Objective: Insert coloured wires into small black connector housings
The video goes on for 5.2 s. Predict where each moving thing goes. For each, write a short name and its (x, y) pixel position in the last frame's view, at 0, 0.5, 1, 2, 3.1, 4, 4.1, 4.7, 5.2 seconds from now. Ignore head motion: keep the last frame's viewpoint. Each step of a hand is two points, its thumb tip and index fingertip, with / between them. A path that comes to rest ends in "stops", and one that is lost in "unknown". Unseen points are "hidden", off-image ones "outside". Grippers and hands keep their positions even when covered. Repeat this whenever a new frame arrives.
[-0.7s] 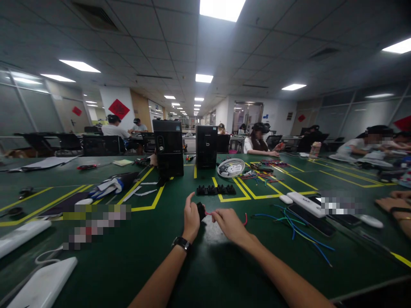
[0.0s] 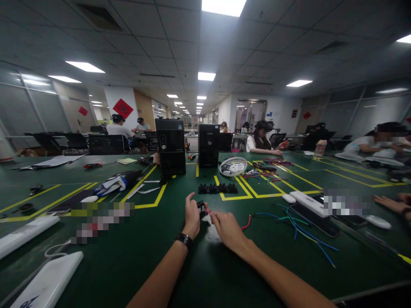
black connector housing: (200, 208) (181, 204) (209, 218) (240, 186) (256, 179) hidden hidden hidden hidden
red wire: (247, 226) (249, 225) (215, 216) (254, 194) (326, 195) (156, 238) (145, 233) (142, 237) (142, 237)
row of black connector housings: (217, 188) (217, 188) (217, 188) (217, 188) (229, 187) (251, 184) stops
blue wire: (276, 216) (276, 216) (276, 216) (276, 216) (276, 216) (276, 216) (276, 216) (265, 216) (285, 221)
left hand: (198, 201)/(195, 194) (181, 198)/(179, 192) (203, 201)/(207, 203) (199, 194)/(195, 186) (212, 195)/(211, 191) (200, 136)/(206, 125) (204, 142)/(212, 128) (232, 191)/(225, 182) (230, 192)/(226, 184)
right hand: (209, 216)/(208, 224) (217, 211)/(216, 221) (211, 228)/(214, 219) (242, 188)/(241, 186) (326, 173)/(325, 191) (177, 184)/(168, 195) (162, 188)/(160, 201) (273, 219)/(266, 214) (268, 182)/(264, 183)

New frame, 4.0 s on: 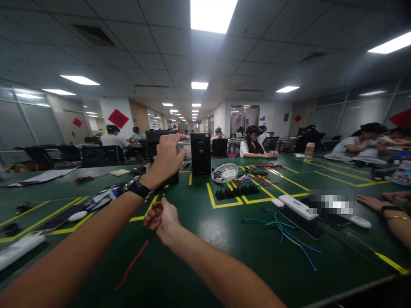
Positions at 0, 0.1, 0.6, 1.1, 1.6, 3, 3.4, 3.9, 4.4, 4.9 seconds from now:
red wire: (141, 251) (131, 247) (126, 251) stops
black connector housing: hidden hidden (220, 194) (219, 195) (206, 204) (192, 214) (193, 213) (195, 215) stops
blue wire: (265, 222) (265, 222) (253, 221) (269, 225) hidden (232, 225) (232, 226) stops
left hand: (182, 149)/(188, 139) (185, 155)/(193, 142) (222, 197)/(216, 189) (221, 199)/(217, 191) (212, 211)/(205, 200) (195, 218)/(192, 206) (196, 220)/(195, 203) (199, 223)/(200, 205) stops
right hand: (165, 195)/(155, 207) (150, 200)/(148, 213) (260, 224)/(254, 219) (253, 188)/(250, 189) unknown

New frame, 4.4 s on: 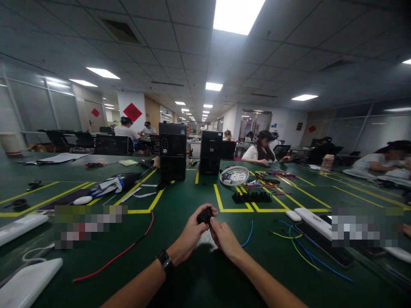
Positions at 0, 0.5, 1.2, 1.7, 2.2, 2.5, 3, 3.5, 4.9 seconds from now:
black connector housing: (205, 216) (205, 218) (202, 218) (195, 219) (189, 223) (183, 216) (179, 199) hidden (167, 196)
blue wire: (248, 240) (249, 239) (249, 240) (244, 239) (243, 243) (242, 239) (205, 243) (190, 226) (144, 246)
left hand: (209, 226)/(212, 206) (209, 229)/(213, 207) (200, 206)/(203, 204) (190, 207)/(189, 201) (188, 205)/(192, 206) (185, 200)/(185, 202) (175, 205)/(184, 193) (175, 186)/(190, 176) (203, 211)/(208, 213)
right hand: (211, 217)/(216, 240) (211, 216)/(217, 239) (213, 226)/(210, 235) (209, 231)/(209, 237) (208, 231)/(207, 235) (210, 240)/(205, 228) (213, 247)/(208, 244) (193, 230)/(191, 230) (283, 227)/(279, 222)

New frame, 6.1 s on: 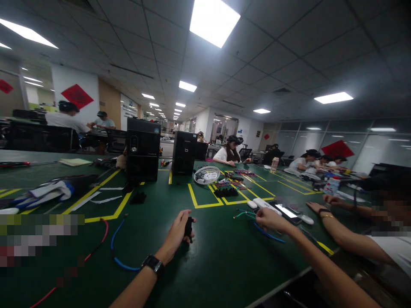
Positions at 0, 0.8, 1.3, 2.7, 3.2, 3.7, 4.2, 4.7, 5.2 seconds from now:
black connector housing: (188, 228) (188, 226) (188, 223) (182, 216) (184, 214) stops
long yellow-green wire: (247, 215) (236, 234) (225, 214) (217, 222) (219, 224) (224, 227) stops
left hand: (189, 212)/(192, 212) (189, 212)/(192, 211) (187, 211)/(190, 210) (179, 204)/(186, 202) (182, 206)/(187, 202) (184, 206)/(190, 200) stops
right hand: (257, 221)/(259, 224) (247, 242)/(247, 241) (223, 222)/(223, 223) (193, 212)/(192, 220) (191, 214)/(191, 225) (191, 212)/(192, 228) (193, 210)/(193, 228) stops

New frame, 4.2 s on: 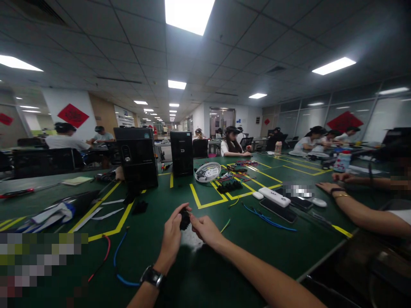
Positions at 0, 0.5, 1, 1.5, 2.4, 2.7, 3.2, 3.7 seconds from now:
black connector housing: (185, 220) (184, 220) (184, 219) (184, 222) (176, 219) (174, 219) (175, 219) (174, 214)
long yellow-green wire: (225, 227) (226, 229) (226, 227) (227, 227) (221, 230) (221, 230) (217, 234) (221, 229)
right hand: (191, 214)/(195, 232) (189, 217)/(196, 237) (190, 214)/(197, 235) (190, 215)/(199, 235) (188, 229)/(186, 239) (189, 224)/(186, 234) (185, 230)/(182, 238) (190, 222)/(186, 231)

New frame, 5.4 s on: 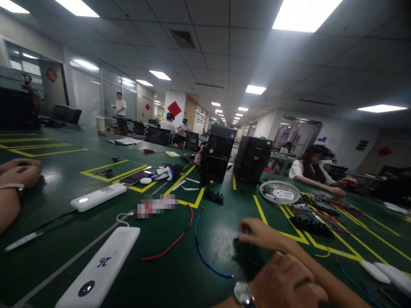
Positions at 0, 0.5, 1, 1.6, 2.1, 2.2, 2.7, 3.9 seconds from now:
long yellow-green wire: (238, 244) (219, 235) (200, 253) stops
black connector housing: hidden hidden hidden (273, 224) (279, 261) (279, 260) (265, 243) (270, 248)
short yellow-green wire: (323, 255) (323, 255) (323, 255) (323, 255) (323, 257) (321, 257) (276, 238) (281, 244)
right hand: (240, 236)/(240, 232) (220, 242)/(220, 241) (278, 216)/(279, 208) (278, 230)/(277, 228) (341, 267)/(323, 252) (332, 264)/(321, 258) (288, 248)/(285, 250) (289, 250)/(288, 256)

